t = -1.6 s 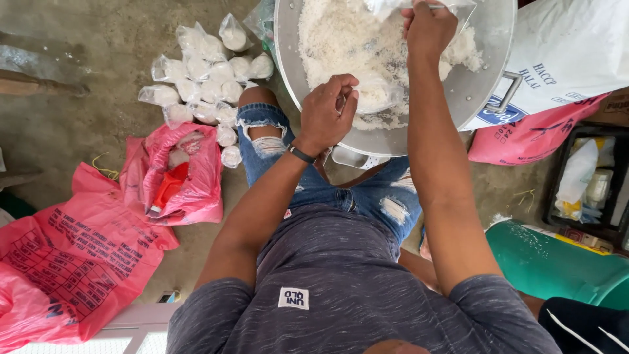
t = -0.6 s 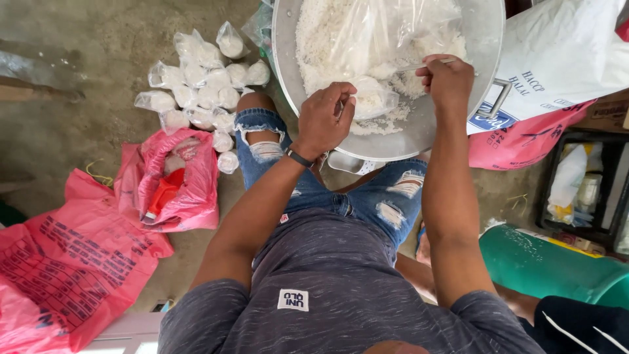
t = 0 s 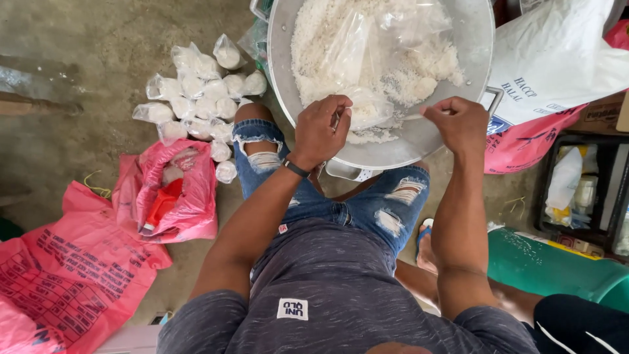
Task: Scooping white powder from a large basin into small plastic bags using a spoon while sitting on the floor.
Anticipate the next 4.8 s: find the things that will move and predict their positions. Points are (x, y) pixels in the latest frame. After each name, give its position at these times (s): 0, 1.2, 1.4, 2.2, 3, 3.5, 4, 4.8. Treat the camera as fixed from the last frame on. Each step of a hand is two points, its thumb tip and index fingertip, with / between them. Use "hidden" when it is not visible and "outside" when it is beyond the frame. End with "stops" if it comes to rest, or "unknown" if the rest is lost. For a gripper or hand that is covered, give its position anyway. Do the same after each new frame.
metal spoon: (405, 118) (383, 139) (383, 139) (383, 139) (391, 132) (394, 111) (391, 79) (391, 111)
bunch of empty clear plastic bags: (362, 45) (372, 35) (378, 36) (422, 12) (404, 35) stops
right hand: (427, 112)/(434, 113) (412, 13)/(411, 7) (434, 35)/(429, 39) (493, 21)/outside (400, 136)/(403, 137) (409, 113)/(407, 116) (402, 78)/(399, 75) (414, 121)/(414, 118)

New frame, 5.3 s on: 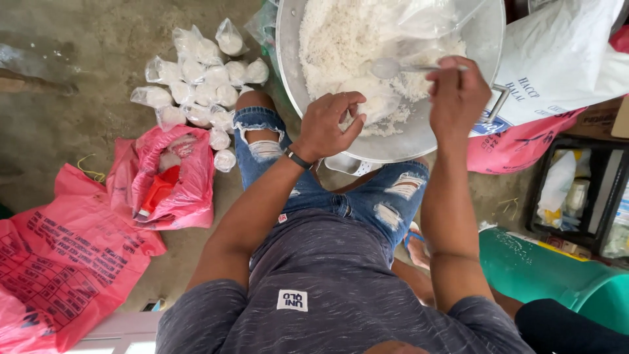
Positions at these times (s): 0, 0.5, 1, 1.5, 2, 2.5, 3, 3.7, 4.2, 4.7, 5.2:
metal spoon: (411, 69) (401, 56) (401, 108) (396, 65) (399, 51) (401, 111) (407, 24) (388, 56) (404, 69) (417, 116) (413, 119)
small clear bag of white powder: (371, 102) (369, 101) (368, 106) (370, 102) (370, 105) (367, 109) (372, 107) (370, 107) (371, 109) (370, 115) (370, 115)
left hand: (359, 116)/(363, 99) (354, 109)/(355, 89) (352, 105)/(350, 87) (355, 112)/(356, 96) (354, 111)/(355, 93) (350, 106)/(349, 91) (355, 114)/(358, 100) (355, 114)/(358, 103) (353, 115)/(356, 101) (352, 112)/(351, 98) (353, 109)/(352, 97)
right hand: (448, 67)/(440, 61) (440, 60)/(433, 49) (428, 127)/(424, 125) (432, 58)/(420, 54) (445, 49)/(436, 42) (436, 123)/(434, 119) (428, 31)/(422, 24) (422, 56)/(415, 53) (437, 67)/(428, 61) (439, 118)/(435, 113) (427, 116)/(422, 118)

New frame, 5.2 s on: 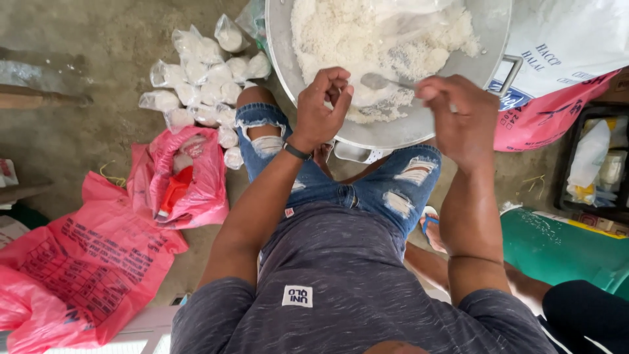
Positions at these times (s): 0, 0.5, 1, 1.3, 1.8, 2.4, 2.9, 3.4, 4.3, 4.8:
metal spoon: (397, 85) (383, 46) (434, 47) (409, 83) (441, 69) (398, 36) (416, 70) (408, 83) (399, 61) (353, 64)
small clear bag of white powder: (367, 92) (368, 89) (368, 90) (368, 90) (368, 83) (368, 78) (368, 79) (367, 77) (372, 10) (372, 19)
left hand: (349, 88)/(347, 76) (352, 100)/(353, 86) (352, 95)/(349, 78) (350, 91)/(348, 74) (347, 83)/(345, 66) (351, 83)/(347, 64) (353, 70)/(352, 68) (356, 59)/(358, 56) outside outside
right hand: (425, 85)/(419, 88) (408, 34)/(397, 33) (478, 38)/(466, 36) (440, 96)/(437, 91) (480, 68)/(468, 63) (432, 40)/(423, 31) (446, 81)/(443, 76) (426, 95)/(424, 89) (416, 70)/(412, 63) (371, 78)/(364, 65)

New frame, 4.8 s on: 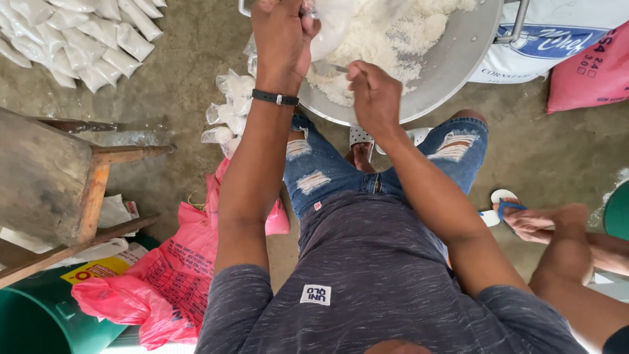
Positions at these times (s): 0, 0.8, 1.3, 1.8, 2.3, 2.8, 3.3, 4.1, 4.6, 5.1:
metal spoon: (336, 68) (408, 47) (407, 24) (420, 34) (432, 30) (419, 9) (411, 45) (363, 42) (393, 64) (423, 29)
small clear bag of white powder: (330, 25) (341, 52) (340, 54) (348, 49) (350, 50) (352, 50) (346, 55) (343, 62) (346, 53) (344, 50)
left hand: outside (324, 33)/(324, 34) (332, 72)/(322, 39) (334, 58)/(319, 39) (335, 38)/(323, 32) (339, 25)/(329, 29) (327, 34)/(325, 38) (324, 33)/(325, 35) (333, 45)/(316, 35) (336, 64)/(323, 43)
right hand: (357, 75)/(346, 66) (434, 38)/(423, 36) (448, 12)/(437, 10) (457, 22)/(441, 19) (465, 16)/(454, 16) (465, 12)/(443, 19) (434, 31)/(423, 28) (376, 39)/(372, 33) (420, 52)/(406, 52) (463, 8)/(450, 16)

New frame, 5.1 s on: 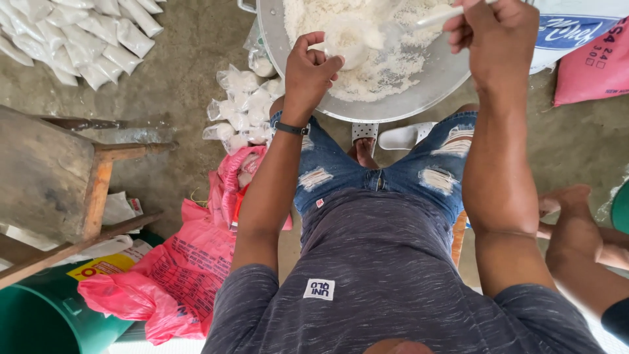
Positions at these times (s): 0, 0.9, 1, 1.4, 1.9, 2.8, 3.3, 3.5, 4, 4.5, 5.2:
metal spoon: (428, 21) (387, 63) (394, 63) (370, 19) (451, 25) (391, 55) (379, 12) (371, 16) (369, 67) (397, 53) (406, 37)
small clear bag of white powder: (346, 44) (345, 40) (345, 42) (343, 42) (353, 36) (339, 37) (338, 49) (335, 50) (331, 45) stops
left hand: (338, 59)/(324, 37) (332, 56)/(319, 33) (332, 58)/(319, 35) (331, 59)/(319, 35) outside (319, 10)/(304, 5) (323, 38)/(323, 42) (314, 36)/(314, 32) (315, 42)/(303, 28) (315, 48)/(307, 33) (316, 50)/(306, 34)
right hand: outside/(457, 6) (417, 55)/(405, 53) (432, 51)/(420, 49) (387, 12)/(387, 21) (491, 17)/(480, 19) (412, 40)/(402, 44) outside/(416, 1) (405, 12)/(393, 9) (398, 54)/(389, 53) (438, 39)/(429, 35) (439, 18)/(424, 18)

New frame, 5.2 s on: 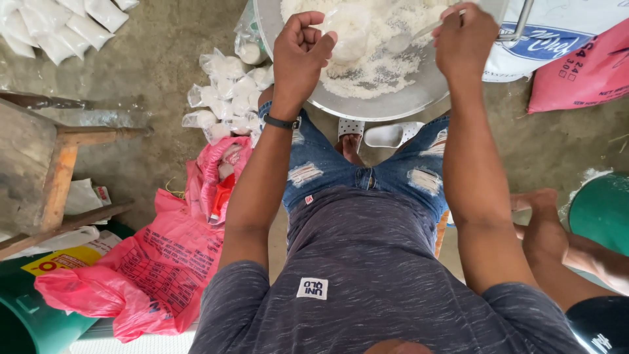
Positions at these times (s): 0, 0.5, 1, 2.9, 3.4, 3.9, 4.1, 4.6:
metal spoon: (421, 33) (412, 18) (395, 3) (459, 66) (453, 63) (464, 78) (466, 75) (462, 27)
small clear bag of white powder: (347, 35) (346, 36) (351, 40) hidden hidden hidden (262, 21) outside
left hand: (332, 35)/(323, 18) (330, 38)/(323, 17) (333, 29)/(331, 13) (221, 83)/(220, 85) unknown
right hand: (456, 17)/(441, 16) (452, 14)/(442, 6) (416, 5)/(413, 12) (500, 57)/(488, 55) (492, 55)/(484, 53) (508, 66)/(512, 70) (510, 63)/(518, 70) (504, 24)/(502, 20)

